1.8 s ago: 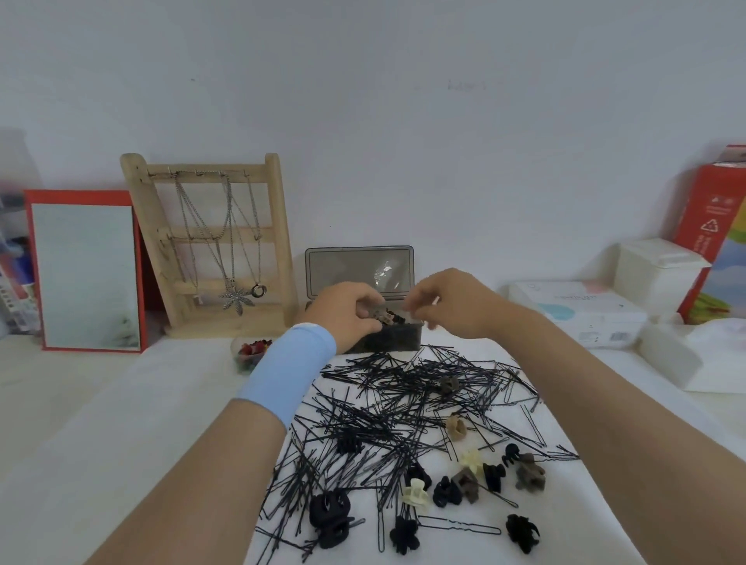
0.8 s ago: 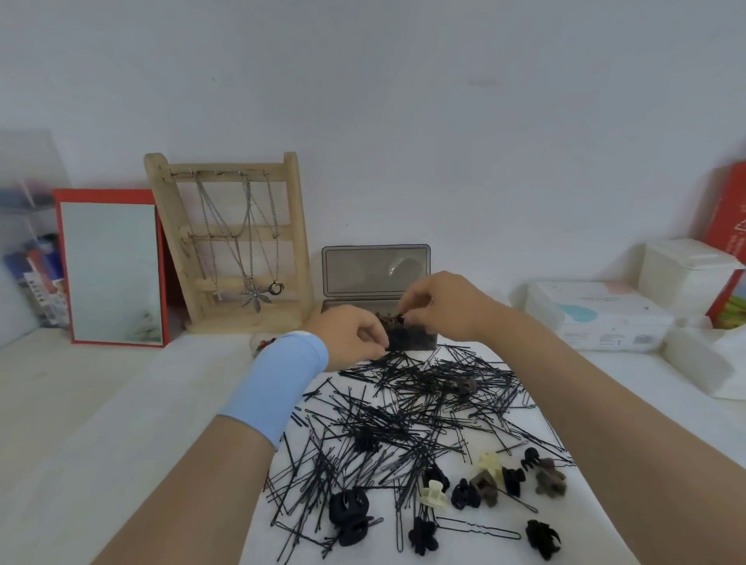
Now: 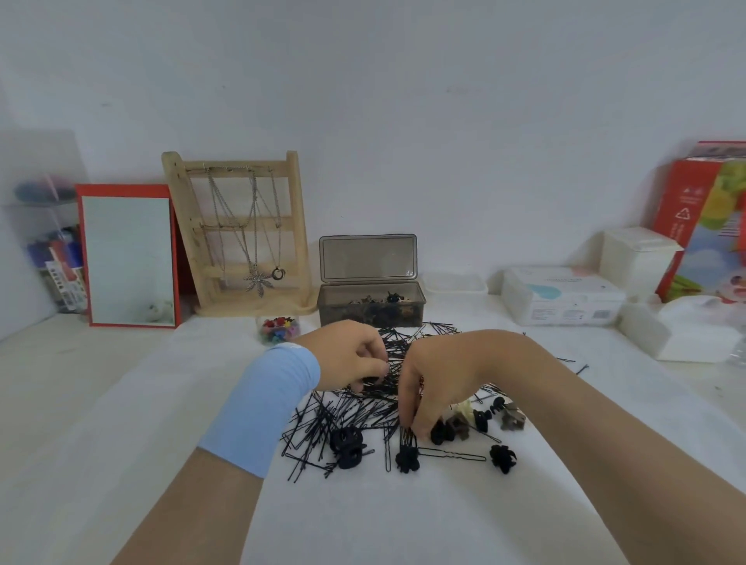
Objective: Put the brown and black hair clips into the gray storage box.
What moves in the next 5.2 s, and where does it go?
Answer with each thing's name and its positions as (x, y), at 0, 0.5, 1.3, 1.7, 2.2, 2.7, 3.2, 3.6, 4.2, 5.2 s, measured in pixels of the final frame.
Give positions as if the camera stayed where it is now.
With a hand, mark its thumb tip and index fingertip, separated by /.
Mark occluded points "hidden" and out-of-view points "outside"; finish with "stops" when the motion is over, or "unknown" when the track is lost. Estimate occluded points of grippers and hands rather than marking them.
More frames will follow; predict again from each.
black hair clip: (442, 432) (444, 430) (376, 295) hidden hidden hidden hidden hidden hidden hidden
pale yellow hair clip: (465, 410) (465, 410) (410, 296) hidden hidden hidden hidden hidden hidden hidden
black hair clip: (481, 421) (481, 421) (423, 289) hidden hidden hidden hidden hidden hidden hidden
brown hair clip: (513, 421) (513, 421) (513, 421) (513, 421) (513, 421) (513, 421) (502, 408) (457, 345) (406, 304) hidden
left hand: (387, 363)/(388, 367) (445, 428)/(452, 415) (381, 299)/(383, 293) (385, 286)/(387, 263) (475, 423)/(480, 412) (493, 400)/(503, 396) (495, 424)/(497, 419) (418, 330)/(429, 326) (383, 294)/(391, 280) (427, 428)/(441, 426)
right hand: (409, 436)/(399, 426) (470, 388)/(448, 390) (422, 300)/(404, 293) (416, 284)/(404, 283) (491, 419)/(480, 403) (507, 371)/(486, 366) (513, 404)/(500, 409) (465, 344)/(453, 347) (416, 293)/(403, 292) (508, 405)/(520, 416)

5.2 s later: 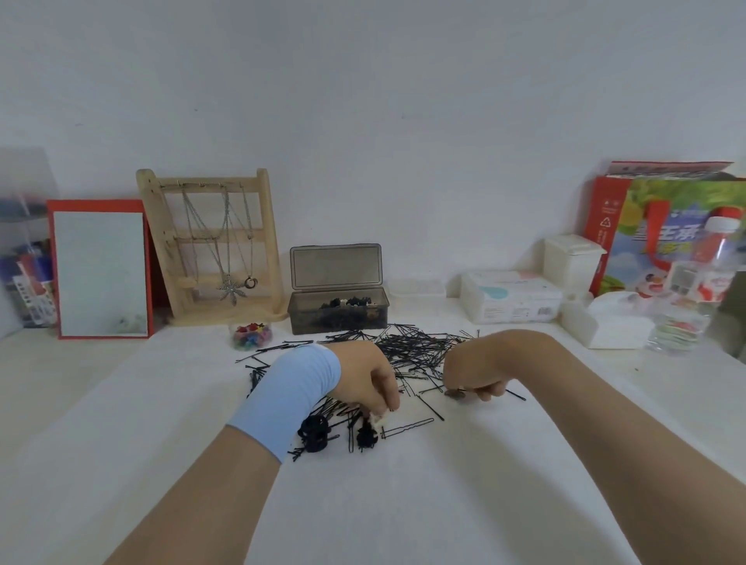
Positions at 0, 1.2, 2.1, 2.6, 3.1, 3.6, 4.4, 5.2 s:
black hair clip: (367, 436) (355, 427) (359, 297) hidden hidden hidden hidden hidden
large black hair clip: (314, 432) (308, 440) (319, 297) (325, 300) (309, 303) hidden hidden hidden
left hand: (386, 412)/(399, 411) (335, 433)/(336, 423) (317, 300)/(328, 288) (312, 289)/(329, 275) (320, 312)/(321, 289) (334, 308)/(330, 311) (378, 346)/(387, 334) (476, 373)/(470, 359)
right hand: (457, 390)/(467, 398) (355, 432)/(361, 424) (363, 296)/(360, 295) (352, 283)/(343, 271) (331, 300)/(326, 287) (390, 301)/(384, 312) (458, 329)/(440, 326) (511, 367)/(490, 355)

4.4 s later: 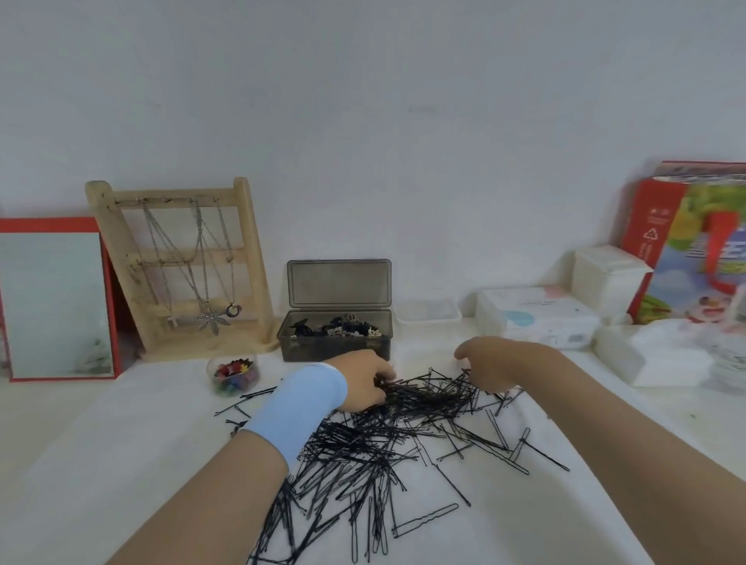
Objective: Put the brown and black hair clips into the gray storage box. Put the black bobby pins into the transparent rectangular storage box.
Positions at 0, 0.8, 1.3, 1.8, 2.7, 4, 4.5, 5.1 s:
left hand: (385, 391)/(395, 372) (508, 433)/(496, 408) (432, 443)/(434, 411) (342, 443)/(344, 410) (324, 479)/(319, 396) (353, 322)/(353, 309) (251, 368)/(227, 334) (353, 321)/(350, 303)
right hand: (479, 367)/(457, 359) (547, 419)/(519, 400) (446, 429)/(437, 429) (349, 436)/(351, 411) (347, 463)/(344, 398) (392, 299)/(406, 287) (264, 398)/(272, 372) (395, 322)/(387, 316)

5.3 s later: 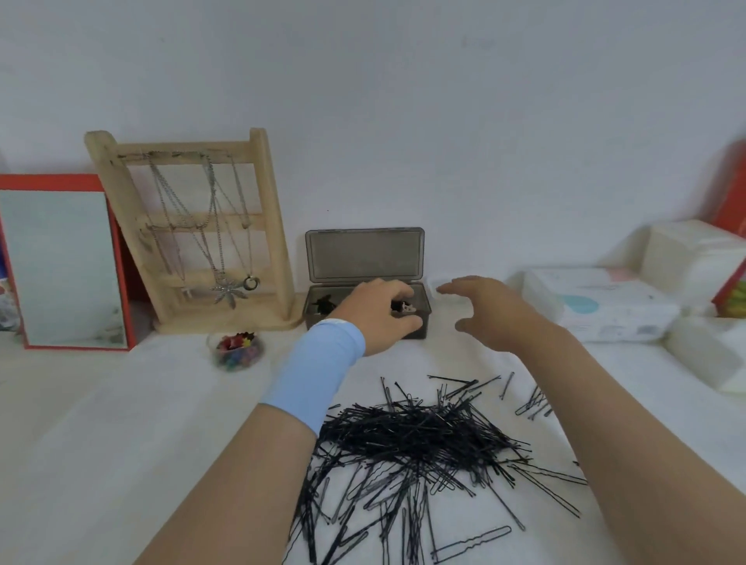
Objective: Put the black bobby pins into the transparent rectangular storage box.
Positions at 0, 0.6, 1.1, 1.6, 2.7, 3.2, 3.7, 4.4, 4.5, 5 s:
transparent rectangular box: (449, 298) (425, 270) (392, 293) (389, 284) (443, 275) (481, 312) stops
left hand: (419, 318)/(413, 292) (425, 263)/(390, 238) (401, 270)/(399, 276) (390, 260)/(391, 261) (426, 276)/(411, 239) (450, 301)/(453, 266) (436, 309)/(444, 300) (439, 420)/(423, 394) (431, 441)/(422, 399) (418, 410)/(416, 392)
right hand: (458, 323)/(440, 286) (439, 266)/(425, 248) (426, 291)/(399, 262) (403, 270)/(395, 244) (463, 275)/(469, 229) (493, 334)/(511, 313) (481, 299)/(473, 284) (454, 401)/(434, 405) (455, 395)/(438, 408) (437, 411)/(438, 405)

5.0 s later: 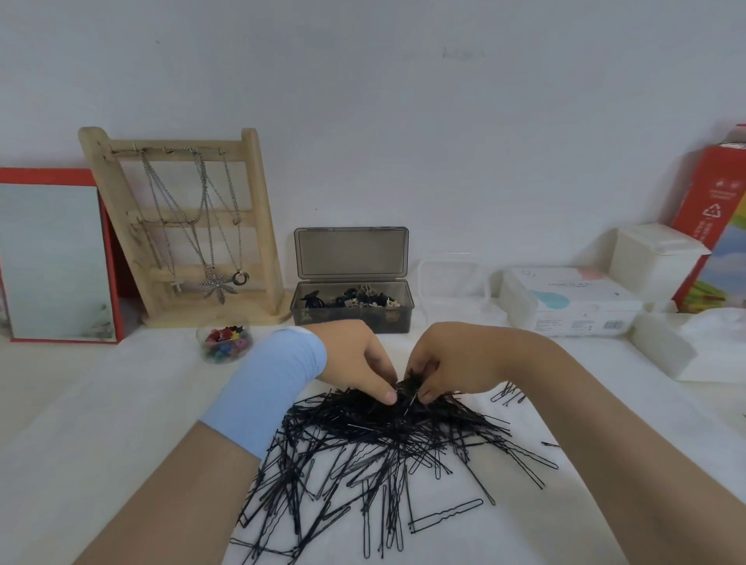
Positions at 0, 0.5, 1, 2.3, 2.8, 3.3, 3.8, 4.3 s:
bunch of black bobby pins: (408, 390) (409, 382) (419, 348) (394, 380) (394, 379) (398, 382) (410, 350) (418, 334)
left hand: (399, 395)/(398, 380) (394, 379)/(398, 373) (388, 345)/(397, 346) (387, 382)/(399, 341) (388, 380)/(392, 370) (384, 377)/(388, 375) (389, 331)/(387, 329) (391, 310)/(385, 301)
right hand: (417, 396)/(417, 392) (405, 397)/(416, 393) (411, 342)/(411, 352) (395, 399)/(397, 354) (390, 391)/(402, 382) (397, 395)/(393, 377) (397, 358)/(404, 367) (399, 323)/(395, 328)

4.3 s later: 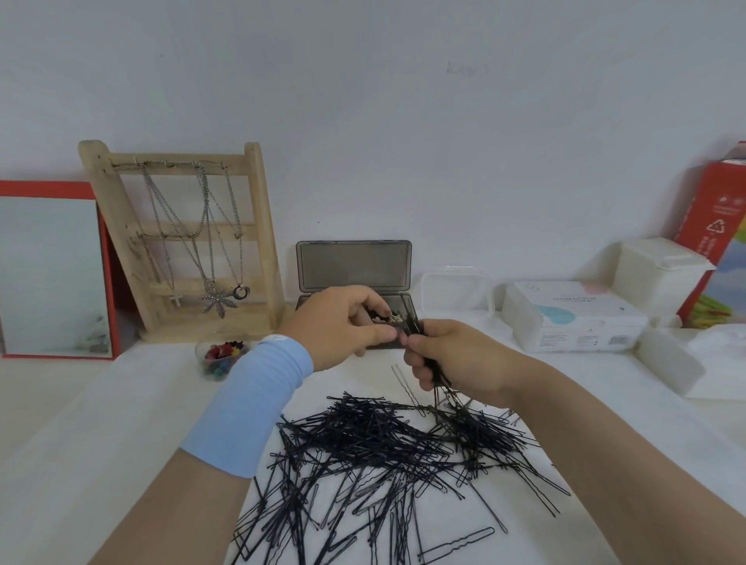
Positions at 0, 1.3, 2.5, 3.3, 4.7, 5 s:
bunch of black bobby pins: (424, 352) (450, 289) (471, 290) (481, 355) (482, 363) (482, 363)
left hand: (397, 328)/(390, 318) (418, 326)/(438, 342) (448, 340)/(443, 342) (441, 350)/(445, 368) (472, 448)/(463, 371) (494, 447)/(492, 407)
right hand: (404, 340)/(400, 346) (440, 287)/(436, 283) (465, 297)/(451, 309) (469, 338)/(453, 344) (489, 411)/(470, 409) (569, 480)/(572, 458)

